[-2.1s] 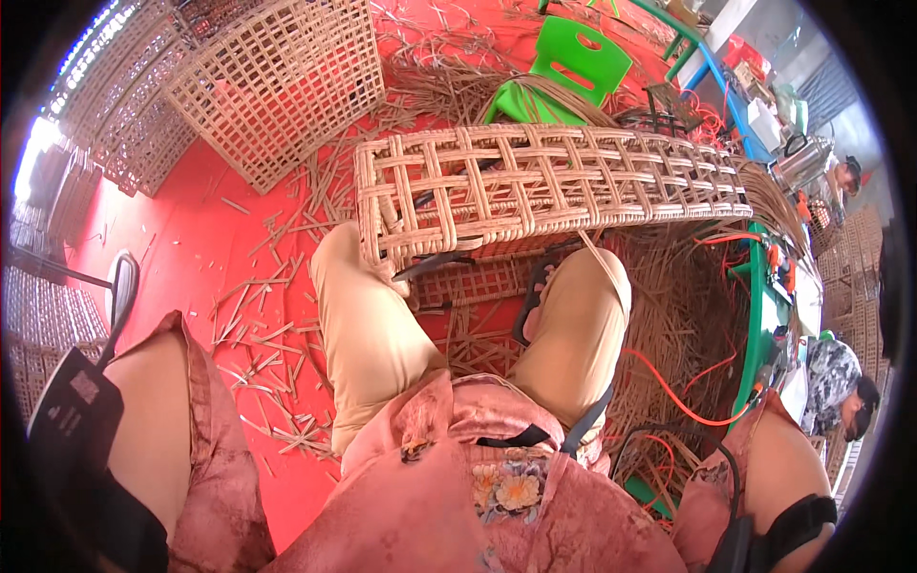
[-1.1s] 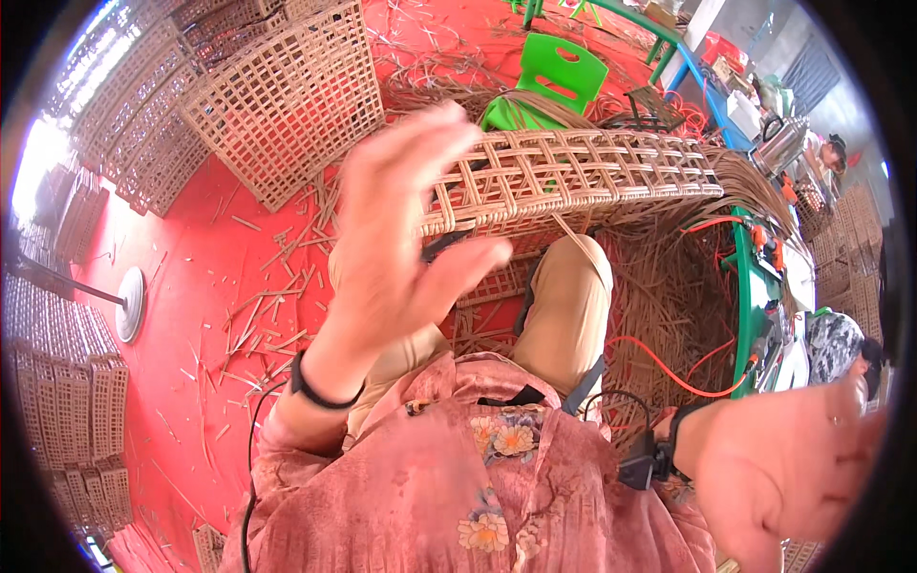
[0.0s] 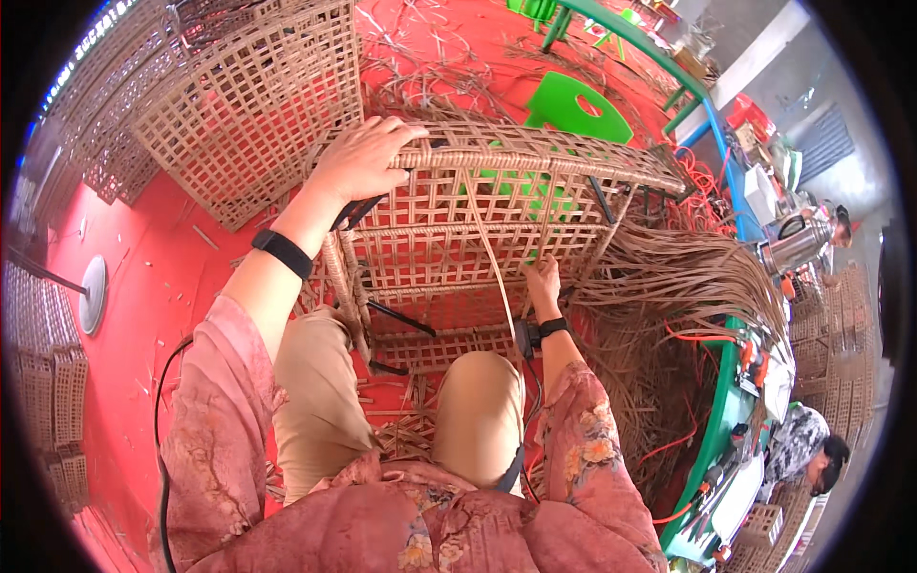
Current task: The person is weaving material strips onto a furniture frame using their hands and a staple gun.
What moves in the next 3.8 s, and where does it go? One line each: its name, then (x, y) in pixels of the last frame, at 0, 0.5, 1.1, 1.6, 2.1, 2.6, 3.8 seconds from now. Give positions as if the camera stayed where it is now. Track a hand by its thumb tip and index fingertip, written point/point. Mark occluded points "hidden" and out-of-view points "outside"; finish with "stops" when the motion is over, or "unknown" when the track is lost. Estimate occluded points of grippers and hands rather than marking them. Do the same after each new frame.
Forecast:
woven wicker furniture frame: (480, 229) (472, 234) (506, 239) (510, 243) (504, 244) (504, 244) (483, 264)
long tan weaving strips: (502, 279) (506, 289) (549, 317) (551, 346) (548, 349) (541, 348) (554, 352)
left hand: (402, 172)/(424, 129) (398, 172)/(421, 128) (394, 202)/(423, 153) (390, 212)/(421, 162) stops
right hand: (525, 263)/(548, 255) (513, 293)/(500, 292) (533, 375)/(558, 347) (553, 423)/(560, 427) (550, 433)/(555, 439) (533, 434)/(541, 444) (554, 434)/(560, 440)

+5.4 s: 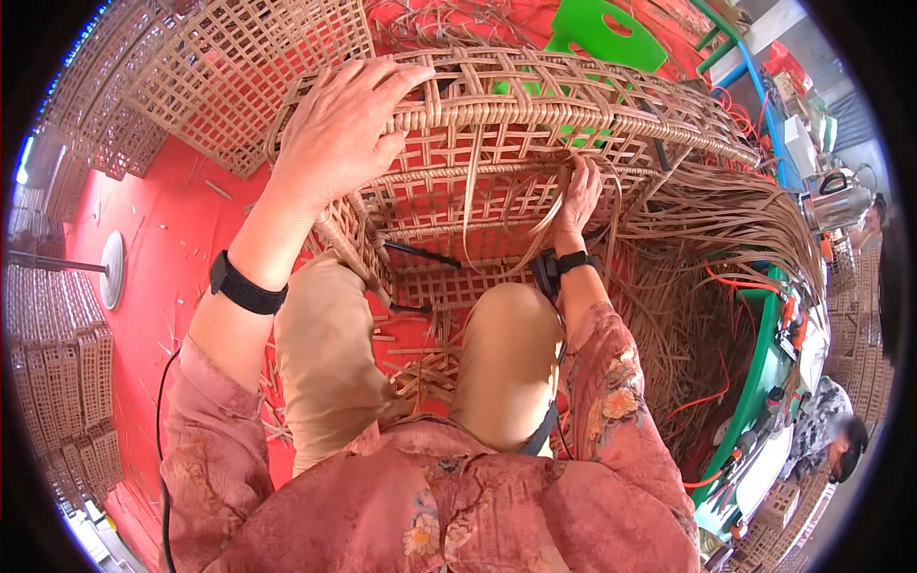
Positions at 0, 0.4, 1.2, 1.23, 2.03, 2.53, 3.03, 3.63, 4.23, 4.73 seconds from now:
woven wicker furniture frame: (494, 165) (554, 172) (553, 177) (551, 174) (523, 181) (530, 177) (522, 172) (522, 173) (517, 172) (512, 170)
long tan weaving strips: (545, 215) (564, 216) (562, 200) (559, 198) (546, 200) (558, 199) (559, 191) (554, 176) (551, 171) (551, 169)
left hand: (389, 126)/(430, 67) (385, 144)/(426, 81) (369, 158)/(417, 88) (367, 159)/(412, 89) (389, 152)/(427, 86) (380, 145)/(422, 81) (384, 116)/(418, 62) (384, 104)/(420, 54) (392, 105)/(422, 56) (396, 107)/(427, 58)
right hand: (568, 167)/(577, 156) (554, 188)/(557, 184) (558, 189)/(557, 183) (556, 189)/(555, 181) (583, 193)/(581, 173) (559, 224)/(561, 217) (532, 227)/(535, 217) (521, 238)/(521, 236) (511, 246)/(518, 242) (514, 247)/(519, 244)

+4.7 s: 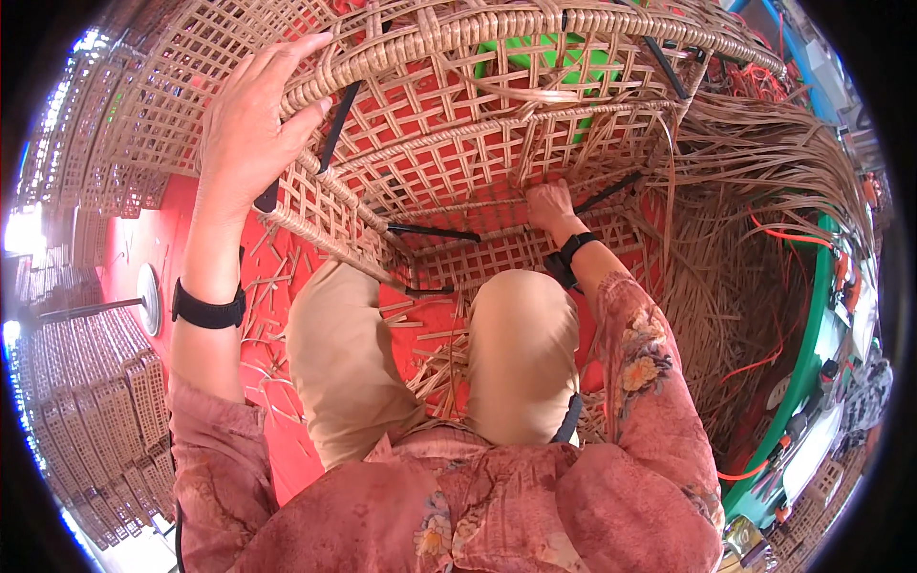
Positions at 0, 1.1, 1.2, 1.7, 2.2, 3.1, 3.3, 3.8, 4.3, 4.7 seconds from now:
woven wicker furniture frame: (473, 132) (457, 137) (457, 136) (450, 142) (449, 144) (474, 162) (463, 179) (460, 176) (516, 144) (470, 150)
long tan weaving strips: (542, 117) (533, 119) (532, 119) (529, 125) (523, 136) (540, 157) stops
left hand: (316, 99)/(330, 36) (328, 97)/(335, 33) (321, 96)/(323, 39) (320, 100)/(317, 37) (328, 97)/(330, 35) (333, 73)/(344, 21) (330, 86)/(336, 31) (312, 108)/(312, 49) (323, 106)/(339, 42) (315, 101)/(326, 41)
right hand: (532, 208)/(537, 205) (538, 199)/(537, 195) (538, 199)/(538, 194) (541, 204)/(540, 194) (553, 222)/(555, 209) (613, 463)/(620, 455) (604, 475)/(617, 467) (600, 357)/(593, 355) (575, 205)/(598, 192) (576, 221)/(586, 214)

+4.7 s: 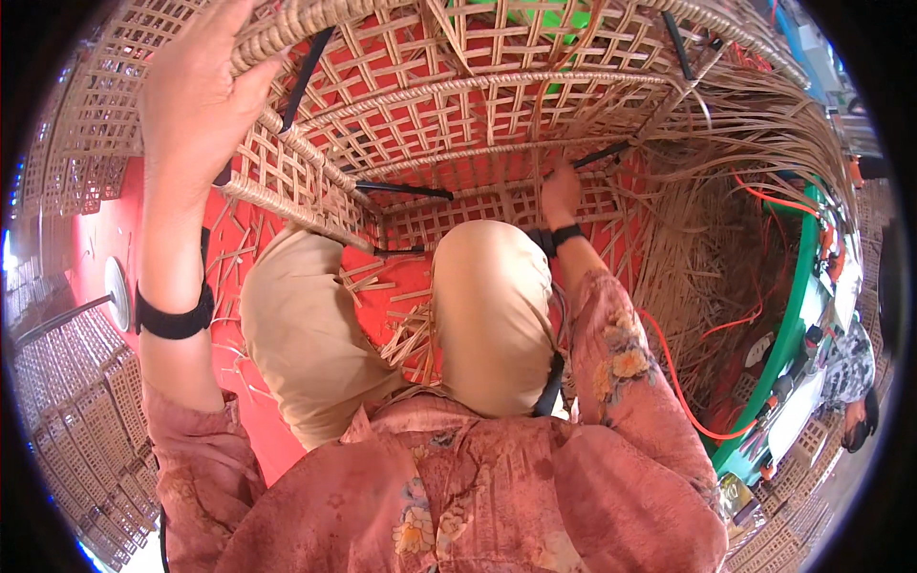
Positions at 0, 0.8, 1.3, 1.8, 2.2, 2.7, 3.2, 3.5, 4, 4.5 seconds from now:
woven wicker furniture frame: (461, 93) (467, 111) (466, 93) (489, 78) (501, 79) (488, 80) (479, 82) (480, 82) (482, 83) (472, 81)
long tan weaving strips: (537, 107) (537, 107) (537, 107) (563, 81) (588, 91) (511, 128) (493, 127) (483, 129) (471, 151) (477, 189)
left hand: (280, 44)/outside (289, 47)/outside (269, 49)/outside (263, 58)/outside (263, 59)/outside (263, 56)/outside (260, 44)/outside (267, 50)/outside (272, 37)/outside (270, 32)/outside
right hand: (557, 176)/(566, 169) (574, 441)/(578, 443) (576, 289)/(580, 289) (541, 94)/(544, 100) (572, 99)/(563, 107) (517, 151)/(519, 148) (487, 160)/(488, 161) (488, 163)/(498, 162) (462, 186)/(469, 185) (511, 221)/(504, 231)

